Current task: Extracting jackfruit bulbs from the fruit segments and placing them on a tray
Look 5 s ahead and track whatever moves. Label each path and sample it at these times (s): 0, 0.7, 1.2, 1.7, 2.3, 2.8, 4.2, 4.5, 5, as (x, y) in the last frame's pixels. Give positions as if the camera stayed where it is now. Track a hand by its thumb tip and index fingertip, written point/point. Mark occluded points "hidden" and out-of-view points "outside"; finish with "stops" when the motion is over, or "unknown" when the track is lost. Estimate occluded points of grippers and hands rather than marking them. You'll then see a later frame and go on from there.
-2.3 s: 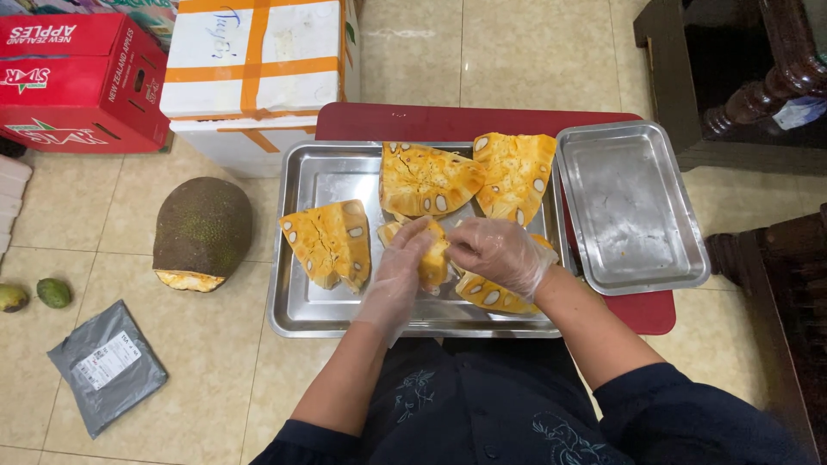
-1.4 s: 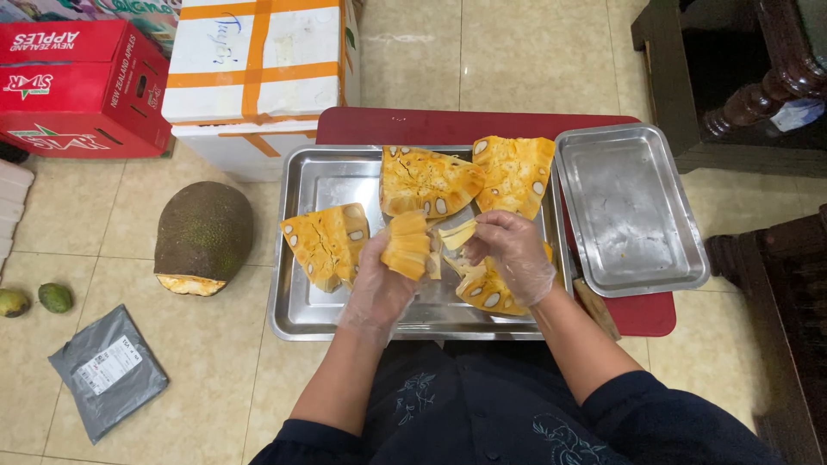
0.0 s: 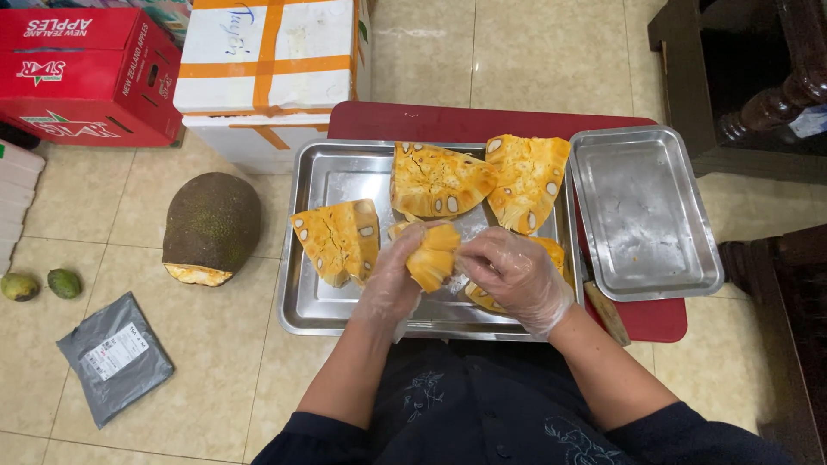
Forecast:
yellow jackfruit bulb: (433, 256) (444, 254) (450, 251) (444, 249) (441, 249) (448, 253) (435, 263) stops
left hand: (422, 229)/(442, 224) (444, 238)/(448, 223) (445, 242)/(446, 221) (459, 247)/(435, 220) (451, 246)/(427, 221) (465, 258)/(443, 229) (424, 239)/(430, 231) (411, 234)/(438, 236) (412, 234)/(439, 229)
right hand: (456, 253)/(456, 253) (461, 262)/(461, 264) (464, 259)/(467, 262) (470, 251)/(471, 257) (461, 263)/(464, 252) (465, 260)/(467, 259) (448, 263)/(454, 266) (459, 262)/(458, 263) (455, 270)/(454, 268)

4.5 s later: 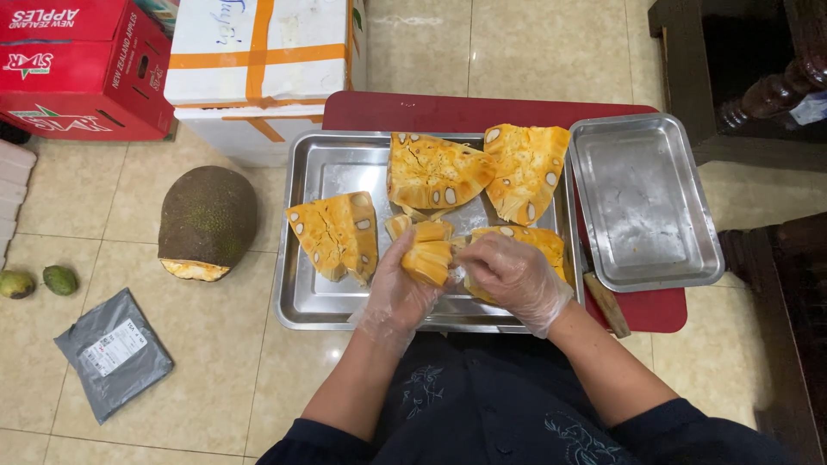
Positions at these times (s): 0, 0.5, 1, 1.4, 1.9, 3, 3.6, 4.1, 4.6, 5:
yellow jackfruit bulb: (428, 253) (431, 254) (441, 248) (441, 250) (439, 240) (440, 243) (444, 246) (444, 252) (448, 257) (455, 259)
left hand: (410, 228)/(437, 230) (411, 228)/(438, 222) (426, 226)/(418, 214) (421, 227)/(414, 219) (410, 225)/(407, 221) (430, 228)/(411, 229) (434, 233)/(416, 234) (439, 234)/(420, 236) (443, 240)/(424, 240) (444, 244)/(435, 238)
right hand: (459, 256)/(458, 257) (455, 265)/(454, 263) (460, 249)/(458, 254) (467, 240)/(470, 241) (469, 261)/(476, 271) (459, 256)/(463, 256) (467, 250)/(471, 257) (455, 263)/(468, 264) (468, 246)/(484, 252) (487, 218)/(500, 236)

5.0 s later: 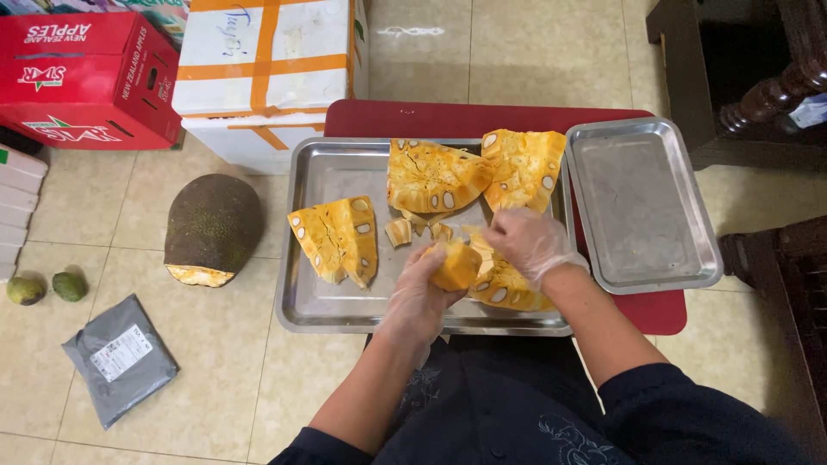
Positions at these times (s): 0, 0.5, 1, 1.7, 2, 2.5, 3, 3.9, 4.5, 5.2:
yellow jackfruit bulb: (455, 265) (444, 238) (452, 226) (469, 230) (457, 228) (481, 239) (470, 251) (463, 247) (460, 257) (456, 266)
left hand: (444, 249)/(436, 244) (418, 231)/(436, 225) (417, 211)/(442, 207) (445, 244)/(449, 200) (458, 259)/(427, 194) (478, 275)/(428, 201) (481, 278)/(465, 217) (480, 274)/(439, 206) (471, 273)/(448, 225) (474, 267)/(446, 247)
right hand: (486, 224)/(499, 242) (481, 252)/(476, 231) (469, 245)/(473, 197) (485, 239)/(489, 199) (495, 231)/(501, 195) (502, 237)/(491, 207) (493, 266)/(487, 224) (482, 245)/(492, 252) (479, 255)/(489, 259) (474, 256)/(480, 259)

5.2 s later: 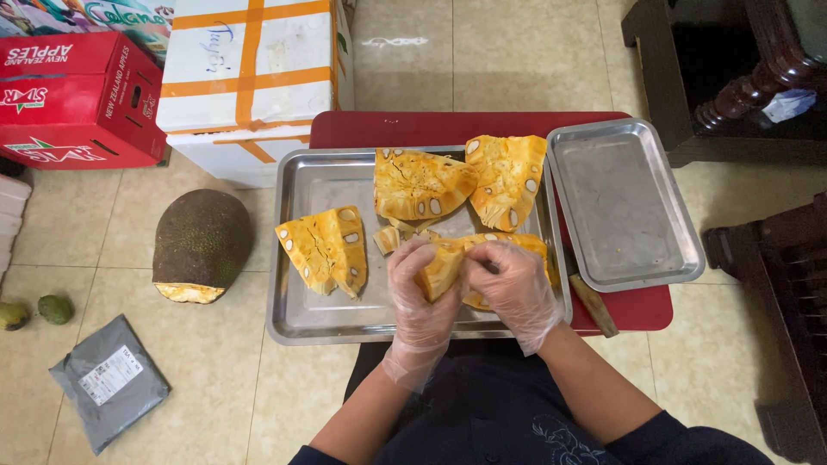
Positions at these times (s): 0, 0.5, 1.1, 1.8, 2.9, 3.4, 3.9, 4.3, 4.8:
yellow jackfruit bulb: (441, 269) (434, 262) (403, 262) (419, 251) (437, 259) (446, 260) (455, 258) (465, 257) (455, 253)
left hand: (458, 269)/(429, 250) (454, 276)/(415, 238) (388, 264)/(406, 225) (431, 269)/(406, 218) (450, 277)/(430, 228) (454, 281)/(443, 232) (467, 278)/(452, 231) (479, 275)/(455, 226) (469, 273)/(445, 226)
right hand: (459, 258)/(465, 261) (472, 260)/(473, 260) (477, 247)/(475, 245) (444, 254)/(443, 254) (460, 264)/(464, 269) (473, 266)/(476, 276) (481, 269)/(484, 276) (483, 254)/(492, 264) (478, 260)/(485, 252)

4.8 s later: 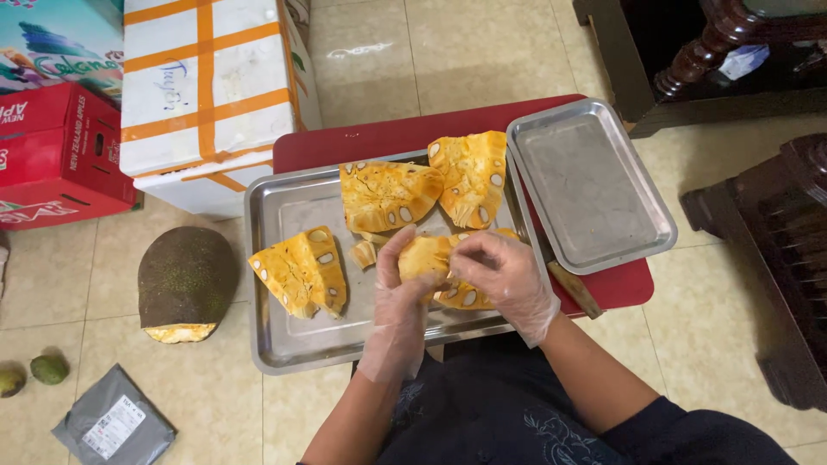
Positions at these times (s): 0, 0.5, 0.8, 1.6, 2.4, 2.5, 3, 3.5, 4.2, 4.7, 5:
yellow jackfruit bulb: (424, 261) (425, 271) (422, 269) (398, 271) (352, 277) (355, 278) (360, 277) (313, 283) (330, 275) (350, 269) (379, 268)
left hand: (440, 279)/(412, 235) (442, 281)/(419, 238) (448, 280)/(408, 240) (416, 280)/(389, 237) (346, 285)/(347, 241) (353, 285)/(352, 241) (357, 278)/(359, 243) (309, 288)/(324, 247) (326, 280)/(330, 245) (345, 272)/(340, 239) (365, 261)/(370, 234)
right hand: (447, 264)/(453, 255) (447, 256)/(448, 264) (454, 251)/(456, 257) (445, 262)/(443, 260) (415, 264)/(418, 248) (399, 276)/(400, 258) (397, 279)/(397, 276) (410, 273)/(402, 245) (423, 309)/(405, 263) (427, 286)/(411, 245) (403, 283)/(421, 226)

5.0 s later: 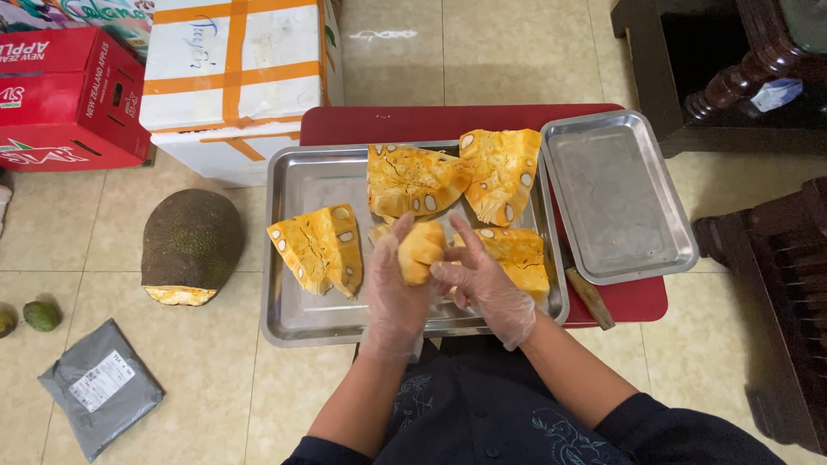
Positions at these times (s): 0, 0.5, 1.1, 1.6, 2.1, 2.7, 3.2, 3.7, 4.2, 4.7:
yellow jackfruit bulb: (421, 251) (513, 251) (644, 231) (627, 245) stops
cut jackfruit segment: (504, 264) (504, 264) (504, 264) (504, 264) (502, 269) (472, 274) (478, 282) (481, 280) (471, 260) (460, 247)
left hand: (395, 243)/(400, 217) (397, 227)/(392, 212) (405, 267)/(394, 250) (415, 284)/(407, 265) (476, 293)/(473, 288) (468, 270)/(432, 247) (474, 278)/(445, 232) (455, 270)/(442, 227) (420, 232)/(443, 225) (393, 224)/(416, 206)
right hand: (433, 270)/(452, 215) (529, 227)/(476, 233) (624, 227)/(648, 214) (602, 224)/(618, 200) (513, 237)/(523, 223) (484, 285)/(493, 250) (478, 284)/(479, 232) (484, 273)/(473, 229) (494, 229)/(475, 208) (509, 220)/(495, 208)

